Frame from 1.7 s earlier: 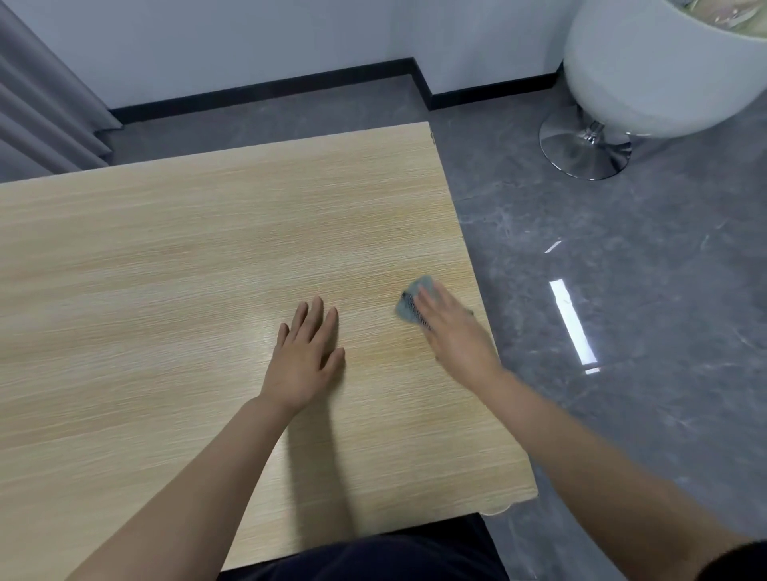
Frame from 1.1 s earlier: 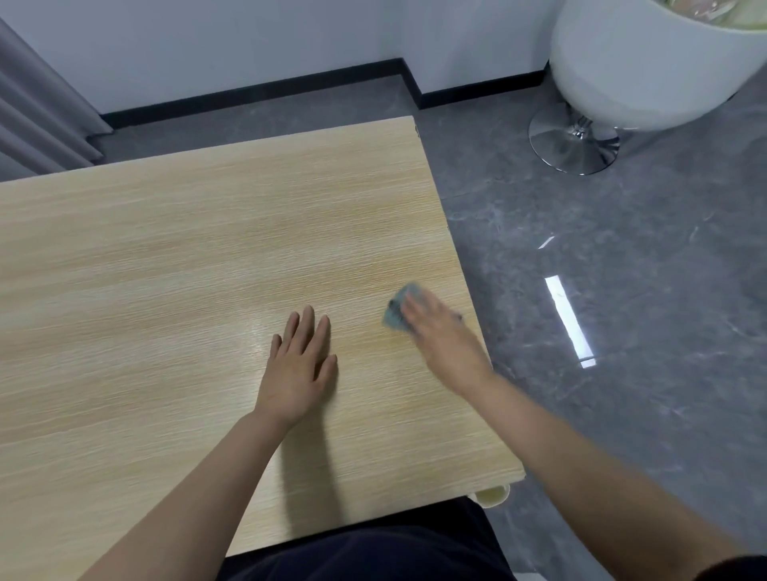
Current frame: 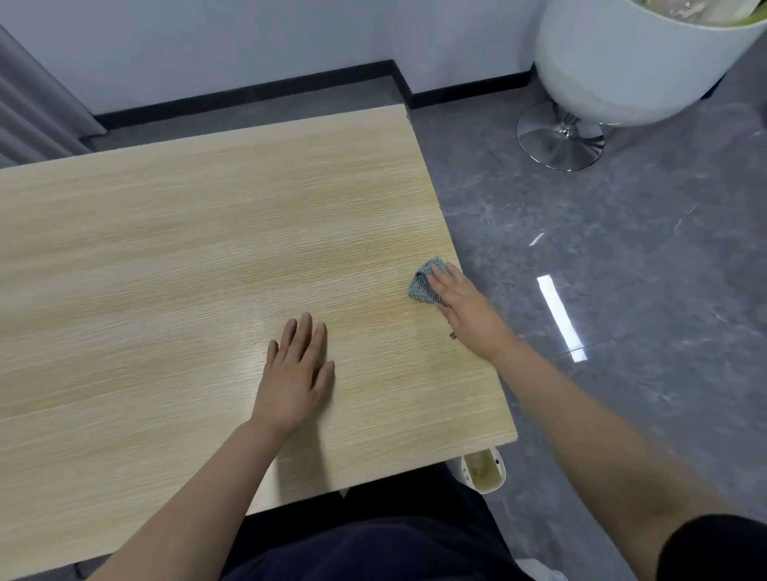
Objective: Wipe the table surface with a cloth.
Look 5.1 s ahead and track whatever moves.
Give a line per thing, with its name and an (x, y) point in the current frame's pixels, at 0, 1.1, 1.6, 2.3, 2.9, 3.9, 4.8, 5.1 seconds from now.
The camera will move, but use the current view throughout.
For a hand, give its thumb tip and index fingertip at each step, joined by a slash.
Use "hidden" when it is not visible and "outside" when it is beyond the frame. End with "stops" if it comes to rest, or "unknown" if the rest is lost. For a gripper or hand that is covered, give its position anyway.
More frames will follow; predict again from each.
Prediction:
small blue-green cloth: (430, 281) (464, 352) (480, 378) (450, 374) (404, 361) (384, 337) (295, 393) (367, 280)
left hand: (330, 361)/(319, 321) (323, 467)/(312, 406) (322, 466)/(312, 412) (319, 480)/(310, 416) (286, 474)/(285, 417) (272, 460)/(273, 424) (260, 399)/(260, 366) (253, 395)/(252, 353)
right hand: (439, 303)/(431, 272) (481, 375)/(470, 337) (496, 400)/(484, 365) (459, 397)/(458, 358) (428, 392)/(409, 340) (407, 359)/(383, 318) (316, 404)/(282, 381) (393, 305)/(368, 264)

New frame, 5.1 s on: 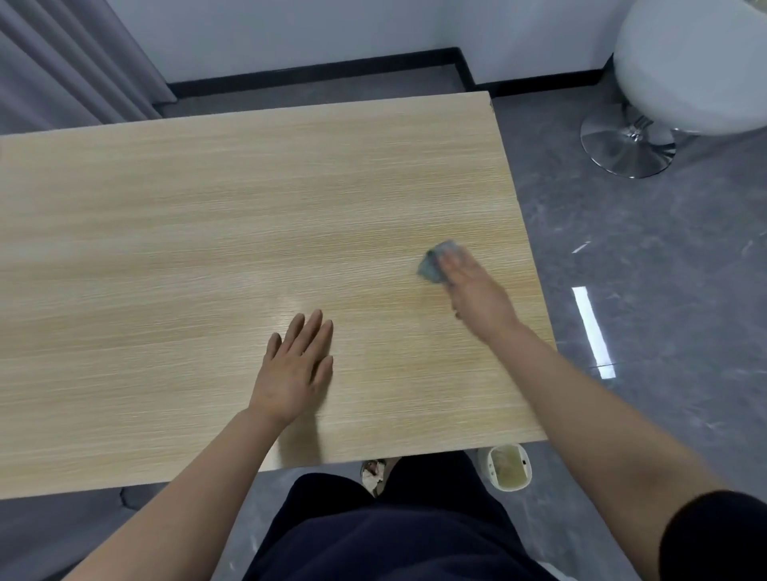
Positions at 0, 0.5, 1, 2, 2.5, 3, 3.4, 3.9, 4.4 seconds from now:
small blue-green cloth: (440, 262) (384, 302) (368, 334) (435, 205) (428, 193) (387, 217) (356, 248) (362, 194) (375, 149)
left hand: (329, 356)/(325, 318) (330, 344)/(325, 309) (335, 320)/(328, 290) (329, 288)/(321, 259) (334, 255)/(329, 228) (322, 229)/(319, 203) (322, 230)/(319, 206) (324, 196)/(322, 176) (324, 188)/(321, 165)
right hand: (462, 290)/(443, 247) (406, 310)/(375, 289) (385, 344)/(357, 326) (449, 223)/(442, 194) (447, 214)/(433, 186) (421, 243)/(387, 207) (378, 253)/(353, 242) (388, 217)/(363, 189) (387, 170)/(376, 137)

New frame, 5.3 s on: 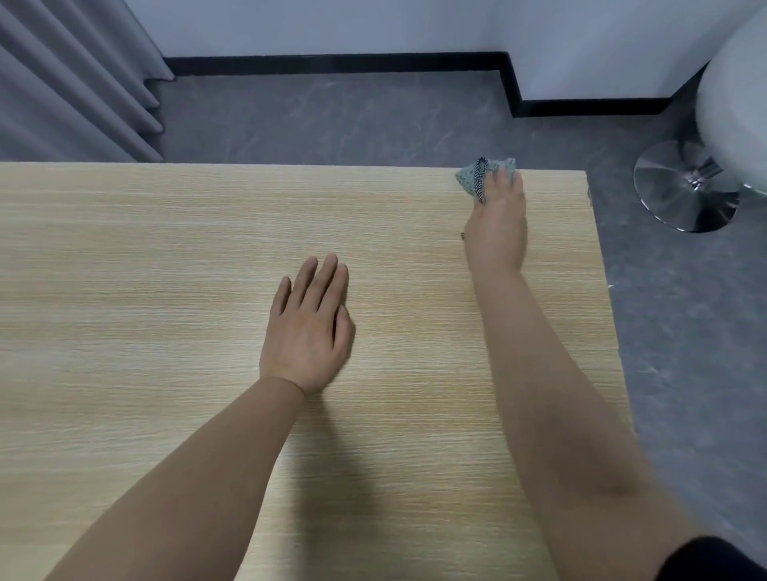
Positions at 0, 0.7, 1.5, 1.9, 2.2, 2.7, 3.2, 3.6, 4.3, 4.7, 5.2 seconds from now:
small blue-green cloth: (485, 177) (385, 214) (406, 232) (394, 177) (289, 218) (290, 206) (295, 237) (351, 207) (301, 292) (343, 254) (363, 249)
left hand: (342, 306)/(340, 264) (341, 307)/(339, 265) (336, 306)/(341, 268) (251, 301)/(257, 255) stops
right hand: (491, 201)/(501, 165) (403, 237)/(387, 199) (424, 251)/(412, 214) (405, 201)/(403, 158) (307, 231)/(288, 199) (311, 226)/(287, 189) (314, 255)/(294, 220) (361, 228)/(359, 190) (321, 311)/(301, 281) (357, 278)/(349, 241) (378, 283)/(371, 243)

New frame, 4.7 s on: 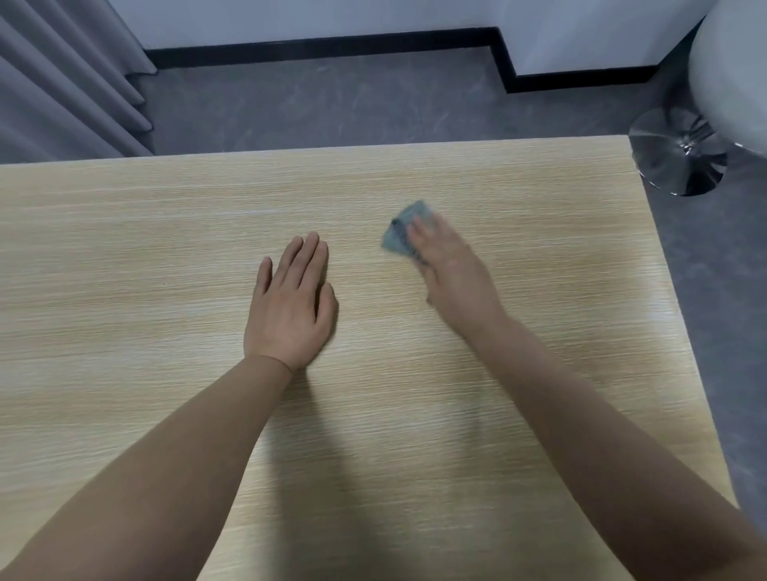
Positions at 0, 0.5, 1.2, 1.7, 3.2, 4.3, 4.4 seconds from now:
small blue-green cloth: (409, 231) (427, 225) (369, 324) (409, 317) (404, 466) (416, 560) outside
left hand: (324, 282)/(320, 239) (324, 282)/(320, 239) (324, 282)/(318, 239) (325, 286)/(322, 246) (335, 494)/(327, 421) outside/(320, 532) outside/(319, 539)
right hand: (426, 254)/(414, 218) (445, 257)/(434, 219) (401, 346)/(370, 317) (432, 345)/(408, 311) (438, 489)/(401, 466) outside/(412, 557) outside

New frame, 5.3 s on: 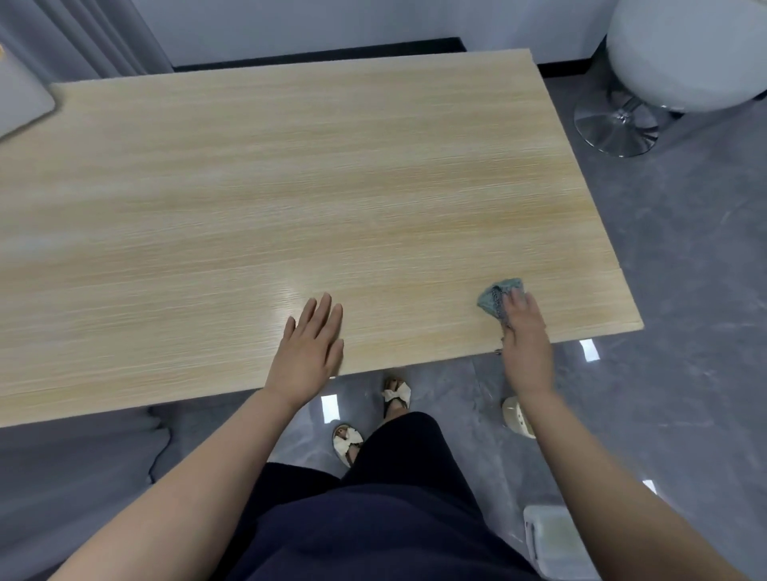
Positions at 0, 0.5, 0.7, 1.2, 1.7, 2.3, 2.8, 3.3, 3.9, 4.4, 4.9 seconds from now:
small blue-green cloth: (502, 300) (467, 317) (455, 311) (456, 309) (409, 294) (398, 266) (370, 263) (335, 288) (341, 248) (327, 263) (326, 226)
left hand: (340, 340)/(337, 303) (341, 344)/(334, 309) (339, 350)/(335, 311) (321, 360)/(321, 321) (302, 351)/(299, 317) (296, 347)/(291, 315) (295, 329)/(294, 305) (294, 289)/(295, 262) (293, 270)/(292, 245) (295, 253)/(290, 231) (294, 219)/(293, 201)
right hand: (514, 327)/(507, 293) (487, 342)/(473, 305) (464, 336)/(463, 299) (464, 333)/(462, 299) (431, 317)/(412, 282) (416, 286)/(403, 256) (398, 282)/(370, 248) (363, 294)/(332, 277) (373, 259)/(337, 236) (359, 268)/(324, 254) (333, 240)/(322, 220)

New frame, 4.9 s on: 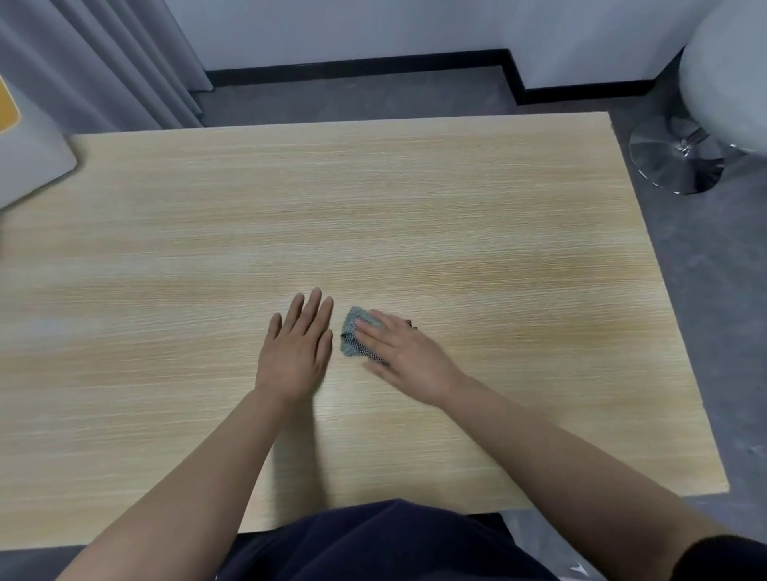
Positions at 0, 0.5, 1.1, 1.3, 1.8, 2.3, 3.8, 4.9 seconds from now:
small blue-green cloth: (362, 334) (413, 242) (393, 243) (362, 297) (358, 236) (359, 183) (343, 198) (351, 173)
left hand: (327, 330)/(326, 295) (323, 317)/(321, 281) (322, 293)/(321, 261) (321, 292)/(321, 260) (313, 227)/(310, 199) (315, 197)/(310, 169) stops
right hand: (369, 354)/(357, 324) (427, 259)/(420, 234) (406, 261)/(399, 235) (381, 310)/(360, 291) (373, 247)/(361, 229) (367, 195)/(363, 176) (356, 208)/(339, 192) (362, 188)/(354, 167)

